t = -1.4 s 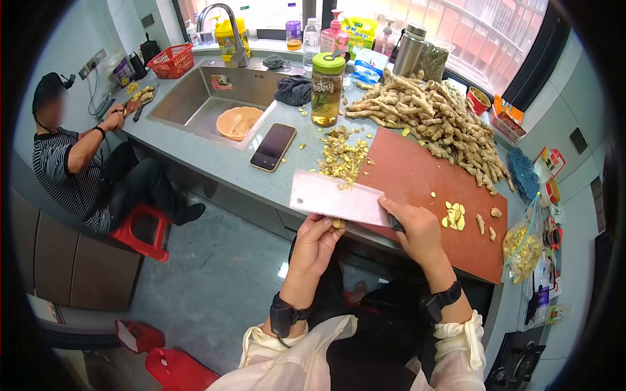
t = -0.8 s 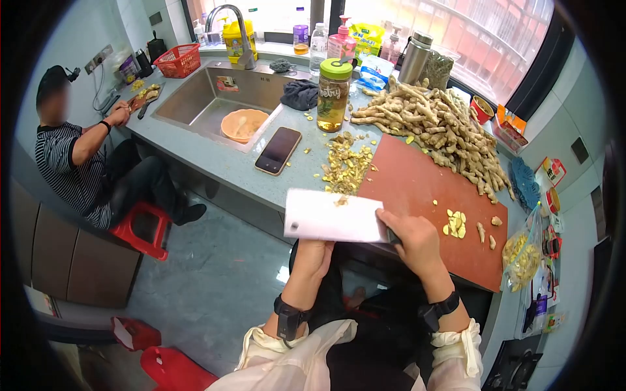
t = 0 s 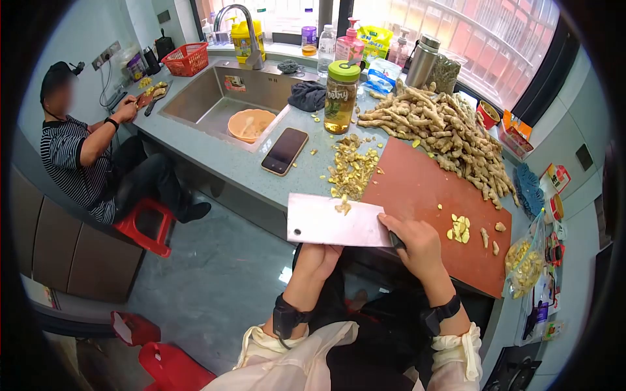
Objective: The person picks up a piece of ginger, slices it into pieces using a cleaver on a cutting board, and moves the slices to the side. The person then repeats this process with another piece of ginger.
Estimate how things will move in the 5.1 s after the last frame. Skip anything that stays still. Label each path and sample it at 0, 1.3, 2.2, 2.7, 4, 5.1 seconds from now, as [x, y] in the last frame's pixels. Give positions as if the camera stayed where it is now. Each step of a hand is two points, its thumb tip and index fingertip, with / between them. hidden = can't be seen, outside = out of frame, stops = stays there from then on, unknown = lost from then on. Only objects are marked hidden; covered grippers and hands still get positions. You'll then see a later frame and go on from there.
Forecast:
steel cleaver with black handle: [339, 221] [371, 218] [423, 217] [459, 200] [457, 209] [453, 214]
peeled ginger piece: hidden [353, 169] [366, 176] [412, 196] [421, 209] [436, 226]
left hand: [323, 217]/[332, 208] [355, 175]/[350, 165] [367, 187]/[364, 172] [410, 206]/[408, 194] [413, 213]/[412, 203] [429, 231]/[429, 226]
right hand: [398, 242]/[384, 216] [414, 233]/[405, 216] [444, 253]/[446, 235] [458, 245]/[461, 237] [462, 257]/[460, 246] [469, 257]/[472, 240]

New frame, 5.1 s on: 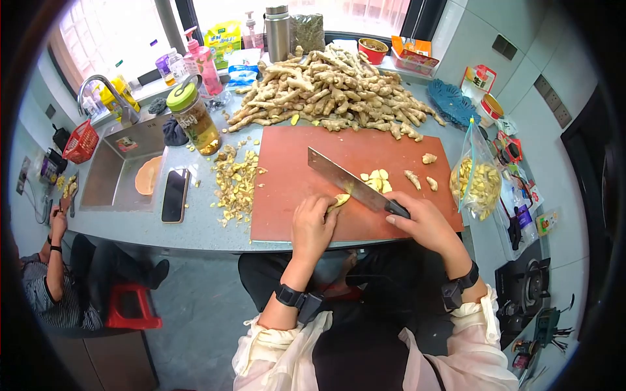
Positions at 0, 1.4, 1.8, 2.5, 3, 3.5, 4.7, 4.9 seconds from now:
steel cleaver with black handle: [349, 182] [344, 186] [344, 183] [343, 177] [330, 176] [330, 175] [336, 182] [331, 177]
right hand: [391, 219]/[387, 198] [384, 220]/[383, 204] [387, 219]/[385, 200] [384, 216]/[385, 200] [370, 217]/[372, 200] [368, 210]/[363, 187] [378, 220]/[381, 204] [371, 216]/[372, 198]

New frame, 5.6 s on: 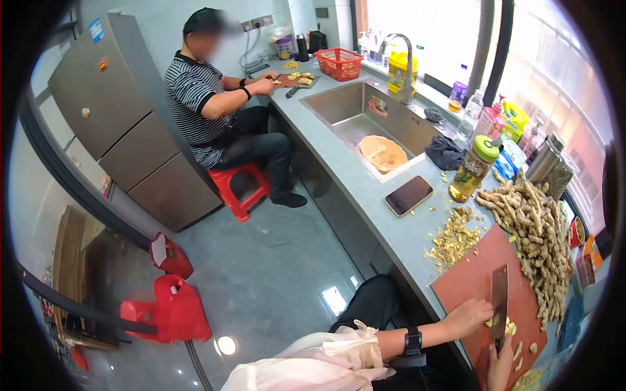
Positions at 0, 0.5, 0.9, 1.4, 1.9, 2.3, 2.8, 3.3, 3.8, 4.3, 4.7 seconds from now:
steel cleaver with black handle: [500, 301] [508, 315] [504, 315] [500, 305] [506, 315] [502, 310] [501, 321] [503, 310] [504, 313] [502, 307] [501, 303]
right hand: [493, 348]/[506, 330] [498, 360]/[506, 353] [494, 361]/[502, 353] [489, 347]/[499, 340] [495, 358]/[504, 350] [492, 354]/[501, 347] [489, 364]/[498, 360] [491, 351]/[500, 344] [493, 355]/[504, 346] [491, 349]/[500, 345] [490, 343]/[499, 340]

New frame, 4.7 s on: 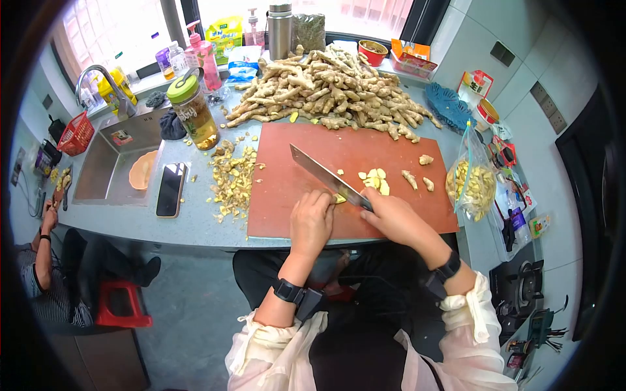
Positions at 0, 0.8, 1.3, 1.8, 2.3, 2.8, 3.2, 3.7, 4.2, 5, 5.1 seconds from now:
steel cleaver with black handle: [329, 177] [344, 183] [329, 178] [333, 182] [341, 186] [347, 188] [335, 160] [402, 154] [398, 159] [372, 179] [357, 188]
peeled ginger piece: [338, 198] [338, 199] [338, 198] [338, 198] [337, 199] [339, 200] [339, 200] [341, 203] [341, 203] [319, 202] [318, 202]
left hand: [332, 204]/[330, 202] [332, 205]/[329, 202] [332, 204]/[330, 201] [332, 204]/[330, 201] [329, 203]/[329, 201] [333, 203]/[331, 201] [329, 208]/[330, 196] [281, 220]/[268, 199] [284, 227]/[267, 205] [315, 209]/[312, 199] [313, 208]/[310, 199]
right hand: [362, 213]/[369, 202] [381, 223]/[383, 205] [369, 217]/[374, 202] [370, 219]/[376, 205] [376, 224]/[379, 210] [380, 227]/[386, 215] [360, 200]/[362, 190] [406, 200]/[402, 185] [408, 204]/[401, 191] [397, 221]/[388, 215] [387, 227]/[378, 222]

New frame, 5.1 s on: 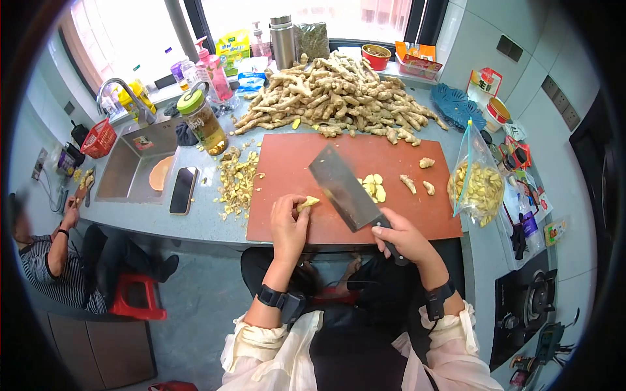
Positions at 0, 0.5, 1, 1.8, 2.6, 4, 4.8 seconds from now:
steel cleaver with black handle: [345, 190] [358, 183] [349, 187] [340, 189] [329, 187] [338, 190] [343, 198]
peeled ginger piece: [307, 202] [336, 205] stops
left hand: [306, 208]/[302, 200] [332, 209]/[329, 203] stops
right hand: [374, 229]/[367, 223] [390, 224]/[386, 219] [382, 228]/[380, 215] [375, 229]/[379, 215] [360, 224]/[369, 213] [375, 231]/[377, 214] [380, 237]/[387, 226]

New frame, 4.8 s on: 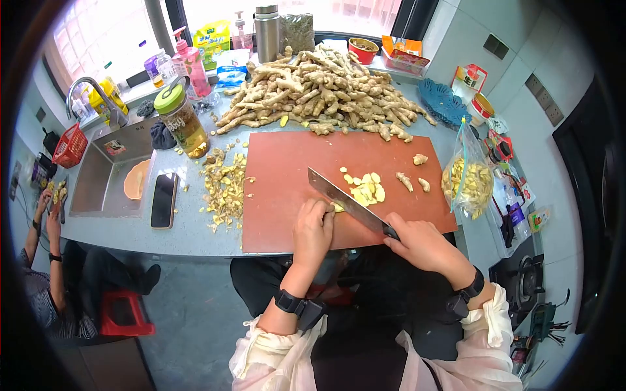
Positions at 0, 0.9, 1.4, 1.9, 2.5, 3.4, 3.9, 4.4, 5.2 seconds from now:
steel cleaver with black handle: [347, 201] [328, 186] [349, 191] [343, 197] [343, 199] [341, 193] [326, 184] [326, 187] [341, 194]
right hand: [388, 240]/[394, 228] [362, 224]/[368, 213] [386, 234]/[390, 220] [382, 236]/[389, 223] [383, 238]/[391, 226] [380, 235]/[384, 219] [363, 227]/[370, 212] [361, 229]/[368, 216] [378, 237]/[380, 217]

